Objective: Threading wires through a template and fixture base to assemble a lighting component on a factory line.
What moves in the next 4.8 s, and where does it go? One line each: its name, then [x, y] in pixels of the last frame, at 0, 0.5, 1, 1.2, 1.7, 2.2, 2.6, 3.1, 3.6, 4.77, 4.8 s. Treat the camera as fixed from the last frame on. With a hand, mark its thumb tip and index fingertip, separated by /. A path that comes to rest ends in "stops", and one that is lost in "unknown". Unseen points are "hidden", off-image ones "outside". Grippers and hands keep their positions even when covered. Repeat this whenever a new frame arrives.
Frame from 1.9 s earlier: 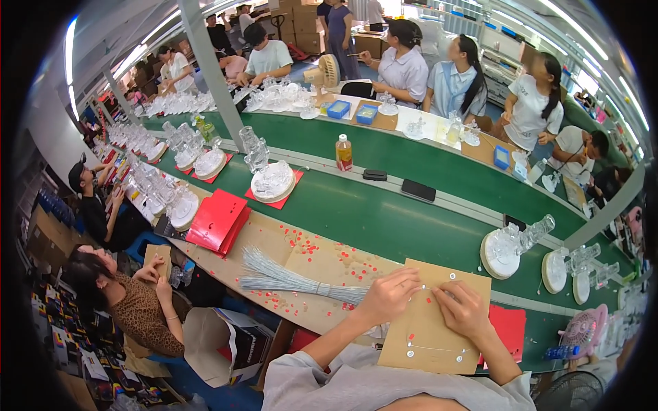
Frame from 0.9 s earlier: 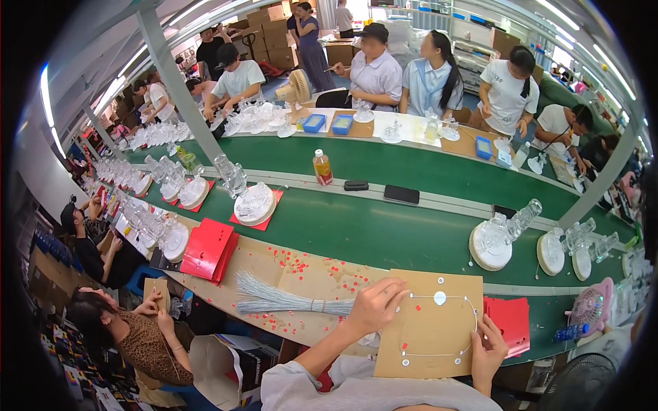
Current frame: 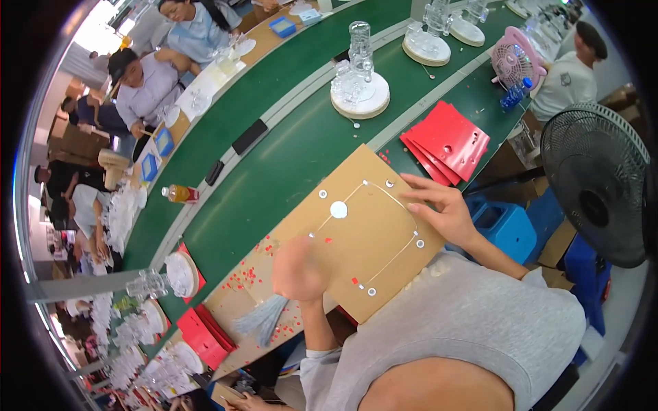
cardboard template, red on one side: [360, 232] [353, 230] [361, 230] [347, 219] [374, 251] [371, 242] [371, 239] [372, 233] [371, 245] stops
thin white tie wire: [399, 202] [381, 196] [359, 204] [349, 208] [325, 218] [332, 216] [328, 218] [332, 215] [334, 221] [337, 210] [336, 211]
left hand: [297, 247]/[301, 247] [297, 248]/[301, 249] [319, 287]/[307, 278] [326, 247]/[295, 232] [329, 242]/[323, 238] [322, 229]/[318, 227] [324, 225]/[319, 223] [326, 220]/[324, 218] [327, 221]/[325, 222] [344, 231]/[340, 225] [345, 230]/[340, 224]
right hand: [414, 210]/[400, 191] [407, 220]/[389, 205] [346, 242]/[313, 220] [328, 216]/[311, 183] [349, 215]/[331, 215] [347, 201]/[338, 202] [349, 208]/[335, 208] [343, 212]/[338, 208] [344, 217]/[347, 208] [343, 215]/[340, 209] [342, 214]/[339, 210]

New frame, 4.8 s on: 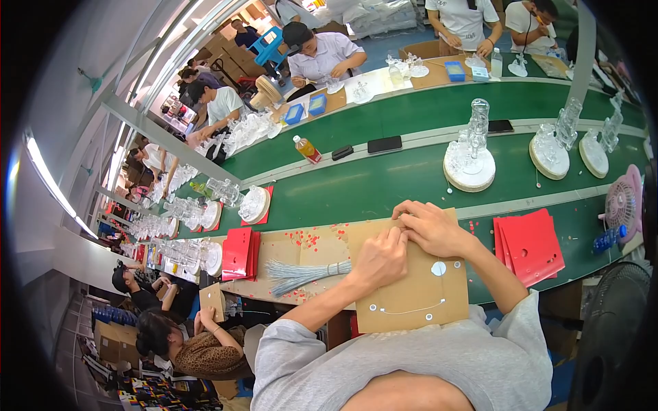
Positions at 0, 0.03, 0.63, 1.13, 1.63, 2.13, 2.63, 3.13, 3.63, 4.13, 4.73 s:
cardboard template, red on one side: [409, 273] [408, 274] [414, 275] [415, 274] [416, 274] [421, 273] [419, 273] [415, 274] [420, 275] [423, 269] [421, 251]
thin white tie wire: [404, 230] [403, 231] [415, 229] [412, 231] [412, 229] [413, 232] [424, 232] [422, 231] [427, 231] [429, 231] [414, 215]
left hand: [399, 249]/[399, 243] [400, 250]/[399, 242] [413, 249]/[408, 241] [401, 237]/[413, 226] [400, 240]/[410, 230] [404, 238]/[413, 227] [407, 244]/[423, 229] [412, 245]/[421, 233] [413, 251]/[425, 238] [414, 247]/[421, 236] [329, 231]/[334, 226]
right hand: [405, 236]/[406, 231] [405, 235]/[406, 231] [412, 230]/[420, 228] [418, 241]/[422, 231] [422, 244]/[424, 234] [417, 240]/[422, 231] [427, 238]/[431, 231] [431, 234]/[432, 227] [430, 231]/[428, 209] [456, 204]/[455, 194] [425, 252]/[424, 233]

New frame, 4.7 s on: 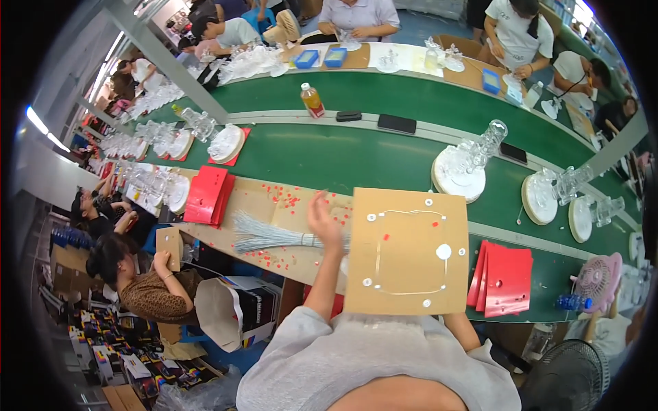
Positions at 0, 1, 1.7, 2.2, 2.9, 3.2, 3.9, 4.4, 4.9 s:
cardboard template, red on one side: [408, 252] [355, 178] stops
left hand: [318, 201]/[324, 196] [293, 265]/[277, 272] [292, 256]/[276, 264] [291, 246]/[276, 256] [295, 268]/[280, 277] [299, 273]/[284, 282] [294, 262]/[279, 271] [286, 257]/[271, 263] [289, 262]/[270, 266]
right hand: [410, 253]/[415, 233] [353, 146]/[355, 145] [315, 295]/[311, 291] [313, 283]/[312, 286] [315, 287]/[314, 292] [312, 290]/[313, 295] [312, 291]/[313, 298] [404, 185]/[411, 170] [458, 130]/[465, 112]

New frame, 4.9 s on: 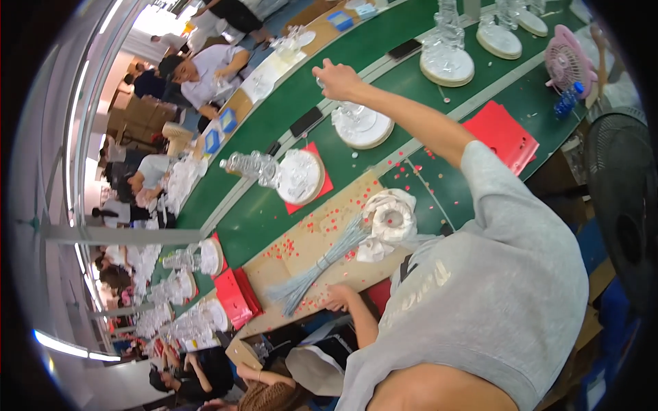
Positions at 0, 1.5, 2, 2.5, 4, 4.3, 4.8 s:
crystal lamp fixture with round white base: [361, 119] [348, 237] [362, 199] [368, 200] [362, 194] [367, 189] [367, 188]
cardboard template, red on one side: [504, 135] [504, 135] [504, 135] [504, 135] [504, 135] [504, 135] [490, 140]
left hand: [329, 294]/[320, 309] [327, 259]/[299, 245] [323, 210]/[310, 200] [297, 251]/[301, 232] [352, 239]/[356, 229] [356, 234]/[354, 222] [359, 233]/[353, 219]
right hand: [326, 91]/[316, 74] [400, 223]/[385, 209] [377, 253]/[352, 238] [383, 235]/[377, 234] [415, 139]/[417, 119] [463, 168]/[476, 146] [471, 162]/[474, 150]

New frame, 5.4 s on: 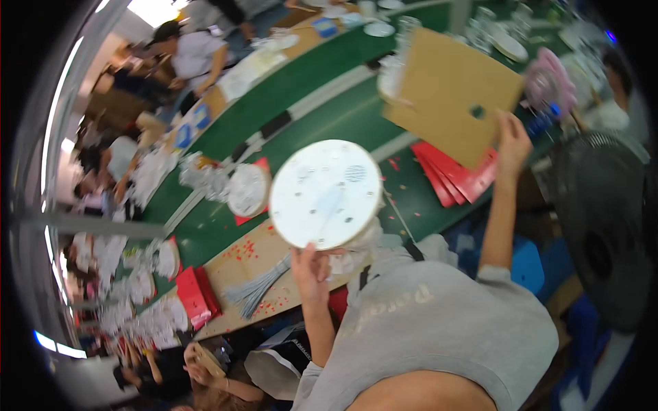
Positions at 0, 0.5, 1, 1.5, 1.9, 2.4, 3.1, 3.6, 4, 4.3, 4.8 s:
crystal lamp fixture with round white base: [326, 196] [329, 200] [280, 217] [284, 231] hidden hidden hidden hidden hidden hidden hidden
cardboard template, red on one side: [452, 98] [365, 111] [357, 194] [339, 213] [337, 211] [328, 212] [325, 217] [342, 208] [352, 216] [349, 213] [348, 196]
left hand: [308, 245]/[311, 233] [306, 245]/[312, 234] [309, 245]/[322, 240] [303, 250]/[316, 246] [307, 253]/[315, 249] [302, 254]/[313, 246] [301, 254]/[308, 250] [307, 256]/[298, 244] [304, 213]/[269, 183] [303, 197]/[280, 173] [317, 212]/[285, 188]
right hand: [499, 114]/[499, 109] [435, 113]/[428, 104] [299, 120]/[303, 125] [278, 173]/[283, 163] [275, 174]/[291, 171] [268, 181]/[287, 174] [279, 183]/[289, 178] [287, 186]/[292, 181] [280, 196]/[282, 193] [267, 187]/[265, 185] [335, 159]/[336, 155]

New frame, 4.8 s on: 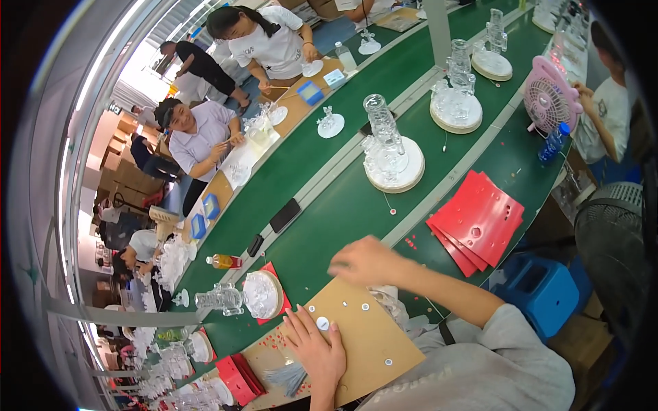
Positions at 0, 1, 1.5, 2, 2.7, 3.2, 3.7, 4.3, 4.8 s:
cardboard template, red on one side: [350, 341] [326, 304] hidden hidden hidden [346, 271] [351, 322] [350, 333] [351, 328]
left hand: [332, 326]/[299, 308] [310, 325]/[301, 308] [315, 325]/[294, 307] [326, 318]/[306, 298] [320, 335]/[322, 332] [348, 309]/[337, 278] [363, 319]/[350, 293] [368, 332]/[358, 301] [377, 363]/[363, 331]
right hand: [341, 271]/[343, 263] [457, 226]/[467, 204] [458, 227]/[467, 205] [460, 227]/[469, 205] [461, 227]/[470, 205] [463, 225]/[470, 203] [469, 217]/[474, 211] [392, 346]/[371, 324] [396, 337]/[387, 329]

